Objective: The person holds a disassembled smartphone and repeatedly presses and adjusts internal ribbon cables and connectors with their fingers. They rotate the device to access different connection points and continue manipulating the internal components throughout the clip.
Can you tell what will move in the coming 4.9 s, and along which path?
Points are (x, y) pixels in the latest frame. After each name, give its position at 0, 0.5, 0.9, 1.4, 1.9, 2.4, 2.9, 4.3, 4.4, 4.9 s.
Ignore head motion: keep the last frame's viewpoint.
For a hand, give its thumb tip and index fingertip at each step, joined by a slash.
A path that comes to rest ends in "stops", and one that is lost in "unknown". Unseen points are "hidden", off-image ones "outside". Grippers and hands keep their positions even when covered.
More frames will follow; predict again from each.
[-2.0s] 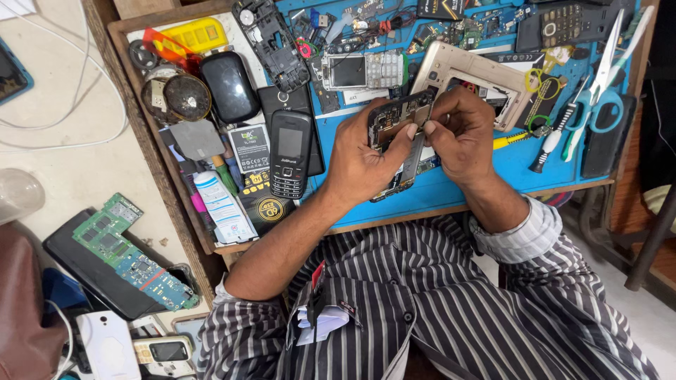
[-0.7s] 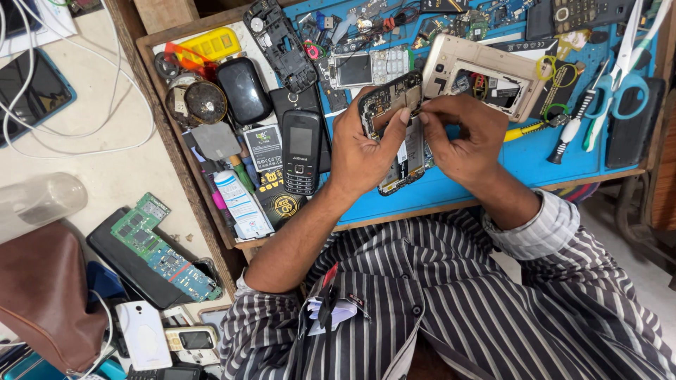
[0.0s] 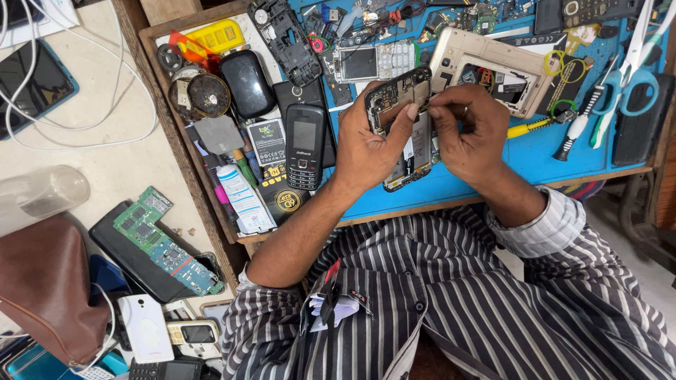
left hand: (415, 109)/(406, 92) (418, 112)/(410, 95) (421, 117)/(413, 96) (424, 120)/(415, 102) (421, 119)/(412, 101) (423, 120)/(414, 102) (420, 115)/(414, 99) (408, 103)/(406, 89) (404, 103)/(402, 88) (407, 110)/(406, 93)
right hand: (434, 104)/(440, 99) (439, 102)/(436, 90) (438, 106)/(441, 101) (439, 108)/(441, 102) (441, 105)/(443, 103) (441, 105)/(442, 106) (436, 105)/(441, 105) (439, 97)/(448, 88) (431, 105)/(436, 94) (429, 108)/(429, 104)

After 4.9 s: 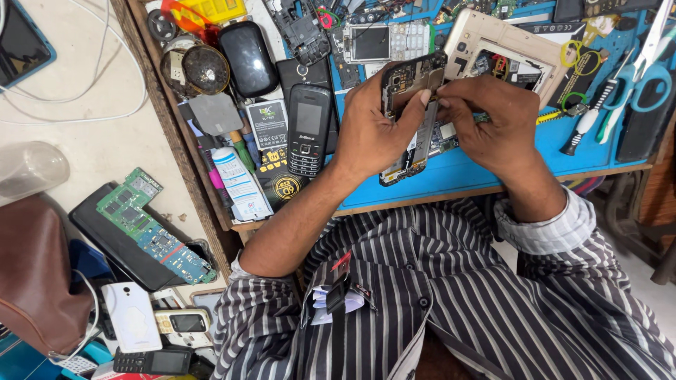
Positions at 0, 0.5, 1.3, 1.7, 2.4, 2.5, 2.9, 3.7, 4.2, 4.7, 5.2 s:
disassembled smartphone with exposed battery and board: (413, 118) (410, 121) (426, 119) (426, 119) (425, 118) (425, 118) (426, 118) (427, 119) (416, 118) (416, 126) (412, 132)
left hand: (423, 94)/(422, 77) (425, 95)/(426, 78) (438, 103)/(432, 58) (438, 103)/(436, 63) (438, 104)/(439, 61) (438, 103)/(438, 63) (441, 104)/(441, 62) (440, 104)/(443, 59) (424, 88)/(429, 68) (411, 102)/(423, 48) (407, 104)/(429, 55)
right hand: (443, 94)/(445, 90) (451, 93)/(452, 91) (462, 91)/(460, 93) (459, 92)/(460, 85) (459, 92)/(460, 86) (458, 92)/(460, 90) (461, 93)/(462, 92) (461, 96)/(465, 87) (453, 90)/(467, 76) (448, 93)/(450, 86) (446, 98)/(449, 91)

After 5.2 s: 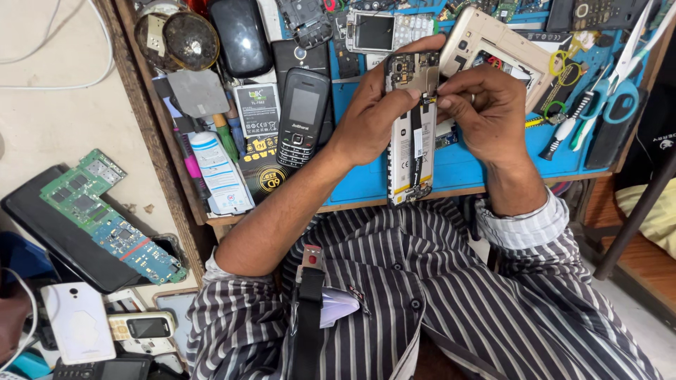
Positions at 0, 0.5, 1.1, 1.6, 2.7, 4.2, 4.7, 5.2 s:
disassembled smartphone with exposed battery and board: (412, 127) (411, 125) (413, 124) (416, 124) (422, 128) (436, 127) stops
left hand: (409, 98)/(435, 50) (409, 95)/(433, 44) (407, 96)/(433, 43) (411, 99)/(438, 44) (418, 125)/(444, 59) (431, 109)/(439, 54) (436, 110)/(443, 53) (437, 113)/(446, 55)
right hand: (441, 95)/(445, 89) (444, 94)/(448, 88) (443, 91)/(445, 86) (456, 88)/(461, 86) (449, 102)/(452, 93) (449, 97)/(451, 86) stops

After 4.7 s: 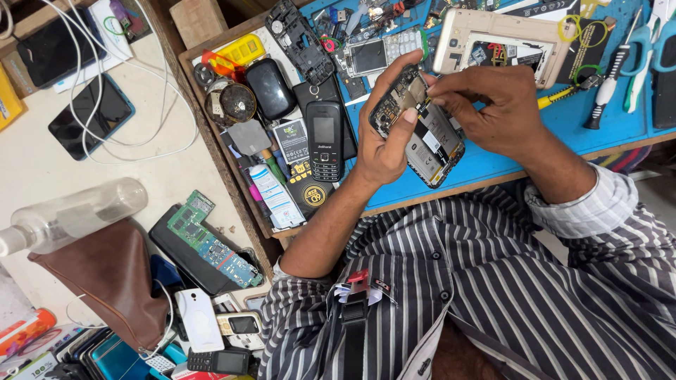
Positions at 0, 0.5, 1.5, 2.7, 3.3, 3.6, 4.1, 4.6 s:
left hand: (411, 110)/(412, 62) (414, 112)/(415, 62) (418, 115)/(419, 64) (426, 118)/(428, 69) (426, 116)/(428, 70) (427, 115)/(426, 67) (409, 111)/(416, 60) (405, 109)/(413, 63)
right hand: (435, 94)/(436, 86) (435, 94)/(436, 90) (444, 92)/(454, 90) (443, 100)/(449, 80) (443, 99)/(451, 81) (444, 100)/(449, 81) (440, 96)/(447, 82) (440, 98)/(436, 95)

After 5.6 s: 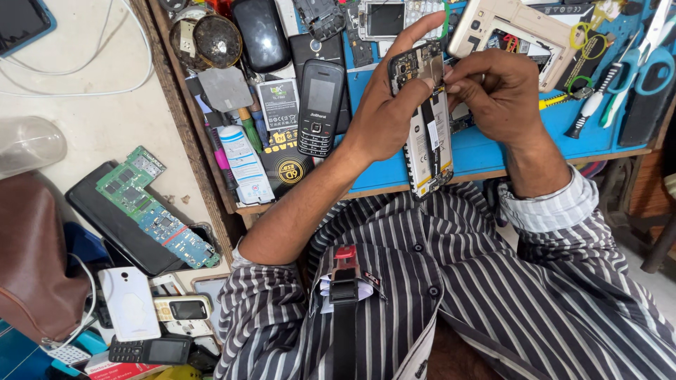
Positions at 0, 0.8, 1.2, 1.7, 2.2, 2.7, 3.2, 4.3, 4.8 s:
disassembled smartphone with exposed battery and board: (423, 118) (423, 117) (426, 115) (429, 117) (430, 117) (429, 119) (429, 119) (407, 98) (445, 100)
left hand: (427, 82)/(433, 24) (426, 80)/(432, 22) (430, 88)/(448, 32) (431, 101)/(453, 38) (435, 100)/(454, 43) (432, 100)/(459, 39) (434, 100)/(459, 43) (391, 82)/(396, 37) (446, 92)/(441, 28)
right hand: (453, 81)/(453, 75) (452, 81)/(452, 74) (462, 79)/(460, 51) (455, 83)/(455, 59) (455, 86)/(459, 63) (456, 89)/(459, 63) (455, 91)/(461, 72) (460, 226)/(455, 207) (466, 75)/(466, 67)

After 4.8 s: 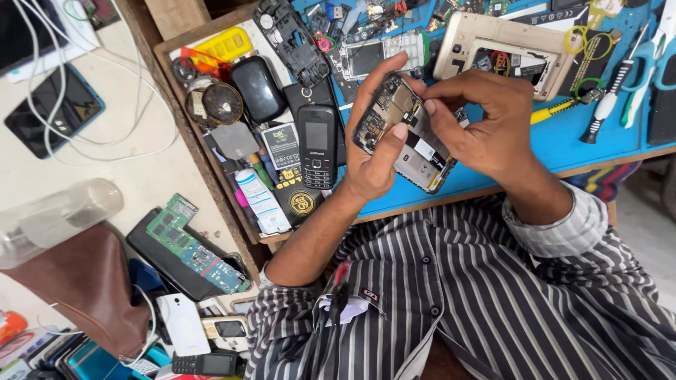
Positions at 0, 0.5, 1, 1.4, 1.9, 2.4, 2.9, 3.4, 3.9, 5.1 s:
left hand: (404, 127)/(396, 67) (414, 130)/(402, 66) (407, 131)/(401, 67) (405, 132)/(404, 67) (411, 132)/(409, 63) (411, 130)/(409, 62) (407, 126)/(409, 59) (408, 129)/(418, 63) stops

